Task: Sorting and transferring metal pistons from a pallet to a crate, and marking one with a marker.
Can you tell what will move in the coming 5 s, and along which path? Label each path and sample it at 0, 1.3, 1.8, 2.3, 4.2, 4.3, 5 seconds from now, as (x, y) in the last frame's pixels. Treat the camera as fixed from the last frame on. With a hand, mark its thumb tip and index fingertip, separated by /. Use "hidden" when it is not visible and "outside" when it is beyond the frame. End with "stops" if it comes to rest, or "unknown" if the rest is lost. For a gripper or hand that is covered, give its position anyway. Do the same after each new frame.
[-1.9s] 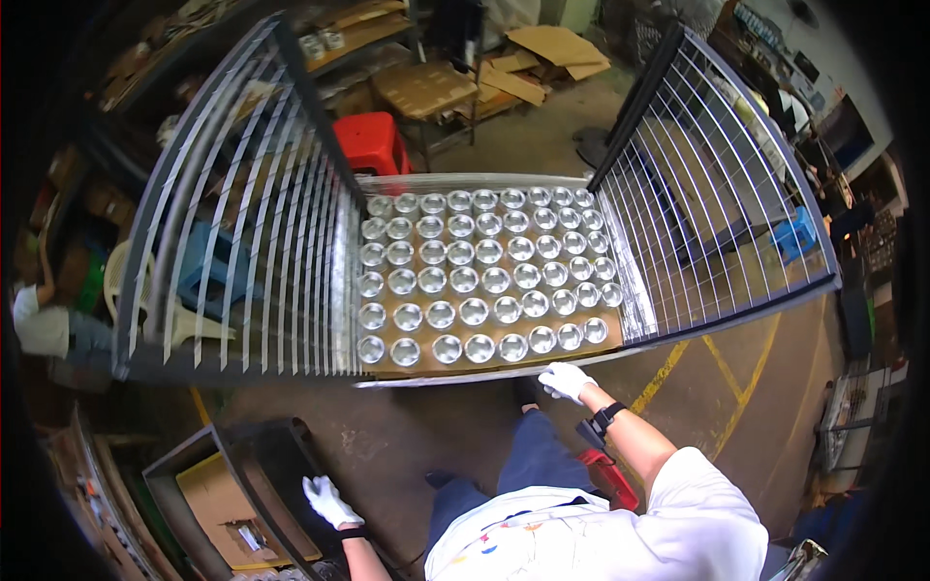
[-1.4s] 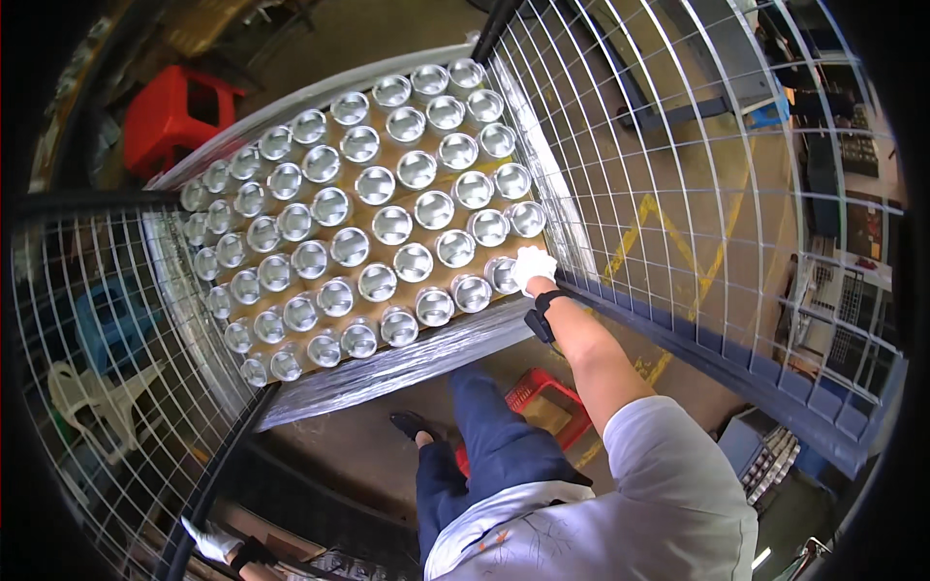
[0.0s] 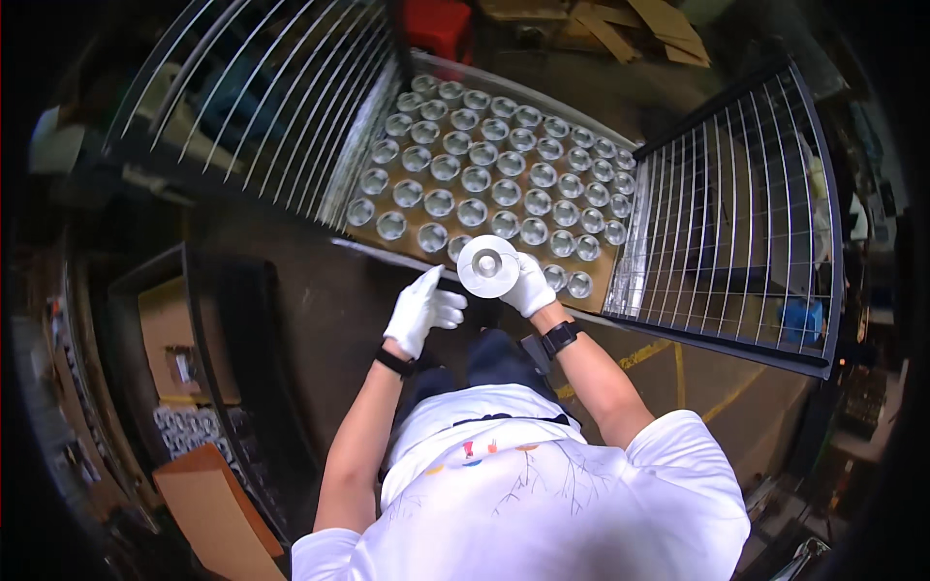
silver metal piston: (488, 267) (337, 331) (323, 341) (322, 352) (153, 410) (149, 410) (161, 390)
left hand: (432, 272)/(448, 278) (317, 322)/(340, 304) (301, 325)/(333, 309) (301, 348)/(323, 326) (189, 436)/(187, 439) (191, 440)/(192, 447) (276, 476)/(295, 488)
right hand: (503, 253)/(484, 248) (372, 313)/(357, 301) (342, 303)/(349, 303) (324, 271)/(347, 293) (159, 395)/(161, 399) (152, 394)/(154, 396) (159, 380)/(160, 378)

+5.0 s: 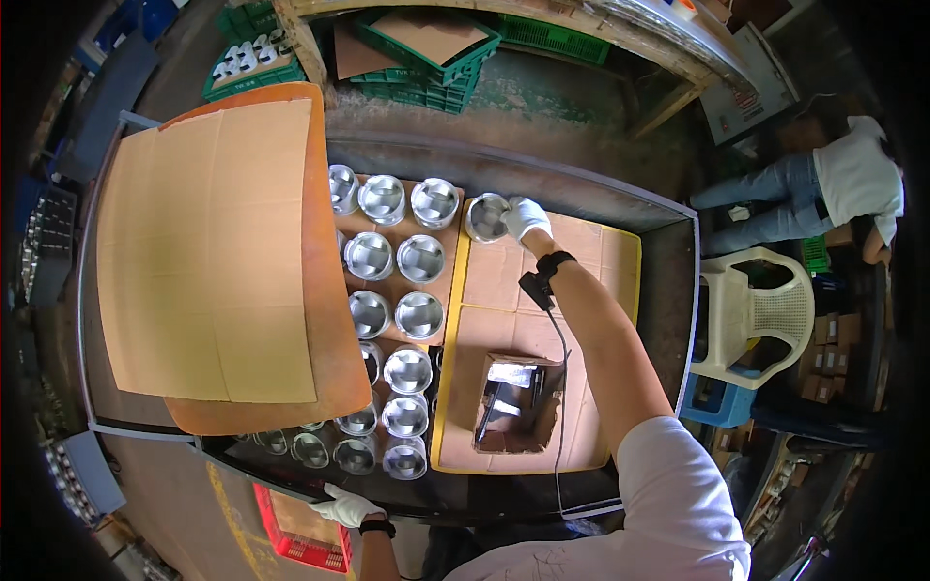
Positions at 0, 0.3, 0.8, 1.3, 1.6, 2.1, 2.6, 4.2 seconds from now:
left hand: (322, 486)/(307, 503) (322, 486)/(308, 504) (325, 482)/(305, 499) (325, 466)/(313, 481) (349, 435)/(329, 449) (361, 423)/(337, 436) (337, 433)/(323, 438) outside
right hand: (506, 216)/(506, 211) (502, 204)/(503, 203) (520, 225)/(513, 216) (575, 361)/(574, 337) (572, 484)/(577, 467) (563, 504)/(577, 483) (562, 533)/(578, 509) outside

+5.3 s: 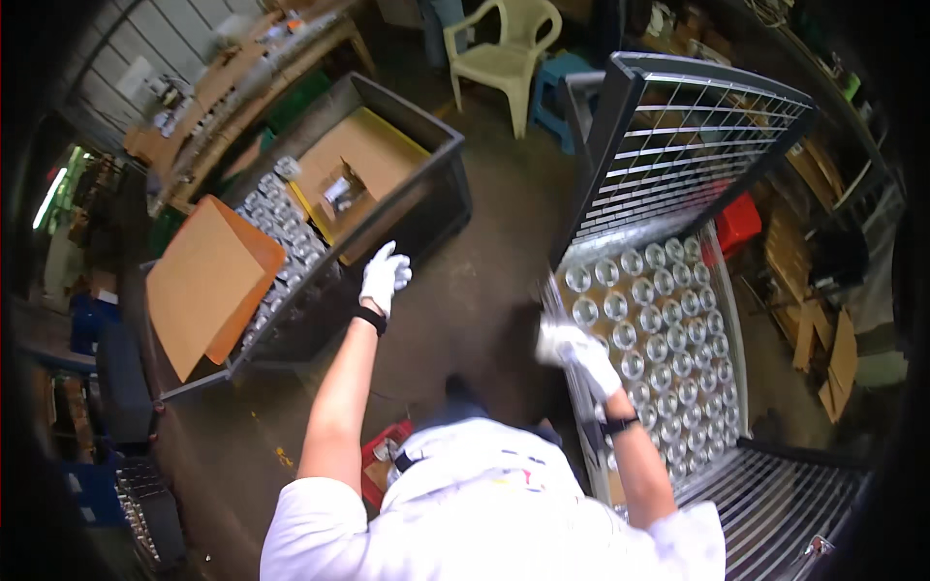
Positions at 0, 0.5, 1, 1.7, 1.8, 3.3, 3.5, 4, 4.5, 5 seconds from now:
silver metal piston: (554, 343) (430, 164) (370, 122) (342, 148) (332, 147) (350, 215) (345, 213) (322, 225) (308, 206) (292, 190)
black marker pen: hidden hidden hidden hidden hidden (326, 195) (326, 195) (325, 190) (324, 184) (308, 157)
left hand: (398, 257)/(393, 242) (367, 288)/(373, 283) (334, 221)/(342, 216) (321, 163)/(320, 150) (311, 157)/(313, 147) (341, 190)/(353, 200) (340, 201)/(355, 206) (303, 227)/(319, 225) (299, 188)/(311, 188) (300, 163)/(307, 161)
right hand: (565, 347)/(558, 335) (434, 178)/(430, 160) (380, 124)/(374, 120) (330, 166)/(326, 159) (321, 165)/(320, 156) (353, 205)/(353, 214) (343, 196)/(345, 207) (357, 225)/(365, 229) (336, 186)/(336, 188) (325, 160)/(317, 160)

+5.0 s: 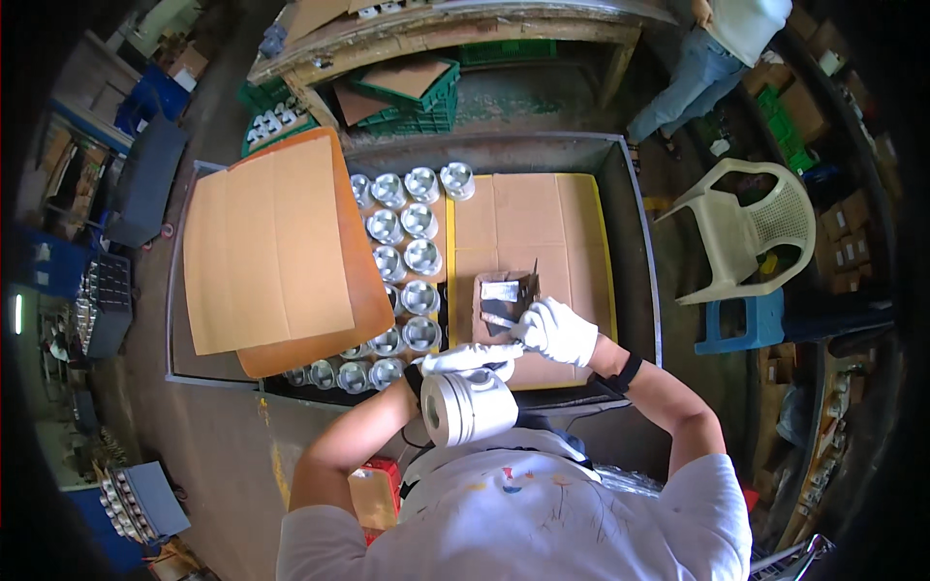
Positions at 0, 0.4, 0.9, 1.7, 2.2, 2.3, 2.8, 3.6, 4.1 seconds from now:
silver metal piston: (468, 407) (460, 418) (428, 330) (418, 312) (410, 307) (406, 311) (410, 316) (346, 363) (260, 496)
black marker pen: (516, 343) (516, 352) (556, 280) (543, 348) (553, 345) (553, 346) (568, 343) (507, 373) (395, 486)
left hand: (501, 357)/(511, 362) (497, 367)/(503, 380) (414, 302)/(434, 297) (358, 286)/(402, 278) (379, 301)/(401, 290) (387, 301)/(404, 288) (375, 276)/(415, 273) (276, 345)/(295, 363) (247, 501)/(239, 491)
right hand: (529, 340)/(519, 330) (523, 353)/(519, 359) (567, 298)/(550, 283) (535, 415)/(530, 323) (566, 336)/(543, 333) (565, 335)/(543, 335) (569, 326)/(550, 332) (499, 369)/(487, 366) (383, 492)/(378, 485)

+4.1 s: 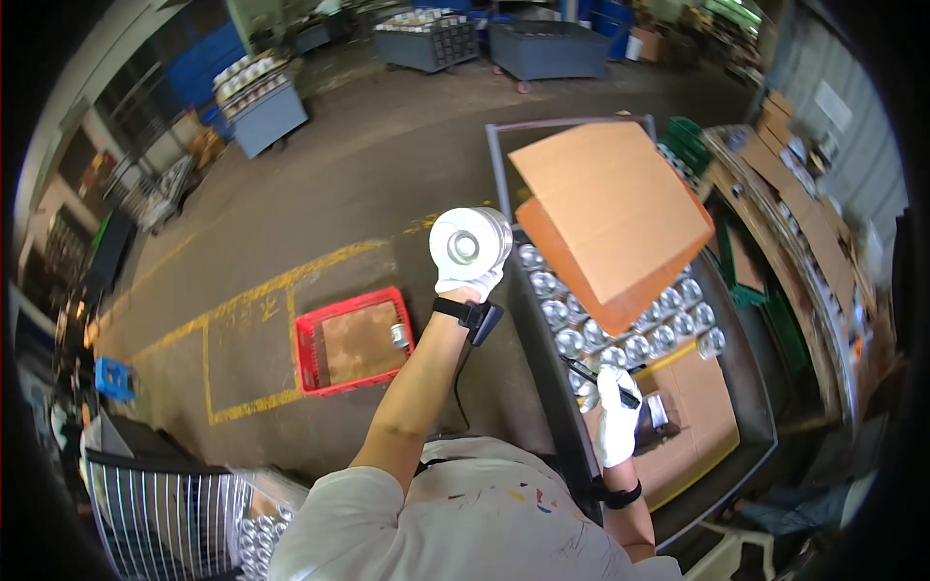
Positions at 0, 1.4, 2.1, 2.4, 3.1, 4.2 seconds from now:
silver metal piston: (471, 243) (306, 317) (308, 333) (305, 339) (338, 337) (315, 336)
black marker pen: (600, 382) (262, 326) (265, 317) (263, 305) (335, 249) (353, 293)
left hand: (455, 227)/(471, 218) (221, 320)/(234, 297) (220, 325)/(235, 309) (225, 326)/(238, 305) (260, 301)/(272, 291) (297, 304)/(328, 315)
right hand: (605, 374)/(596, 367) (261, 333)/(244, 322) (262, 320)/(247, 308) (257, 311)/(253, 305) (324, 253)/(325, 255) (337, 293)/(342, 300)

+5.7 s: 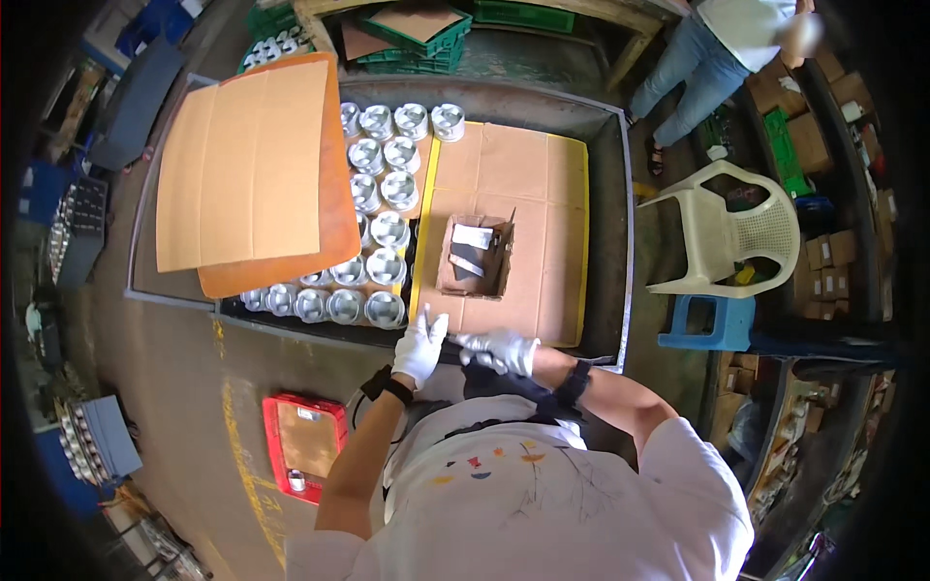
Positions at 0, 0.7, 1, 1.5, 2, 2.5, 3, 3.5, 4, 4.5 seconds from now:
silver metal piston: hidden hidden hidden (464, 579) (464, 579) (448, 578) outside outside outside outside
left hand: (437, 325)/(424, 313) (425, 342)/(432, 338) (431, 425)/(433, 420) (446, 509)/(447, 504) (427, 539)/(424, 534) (448, 569)/(447, 562) outside outside outside outside
right hand: (460, 339)/(468, 359) (511, 378)/(505, 377) (470, 492)/(462, 487) (411, 557)/(408, 554) (451, 573)/(450, 574) (445, 571)/(447, 569) outside outside outside outside

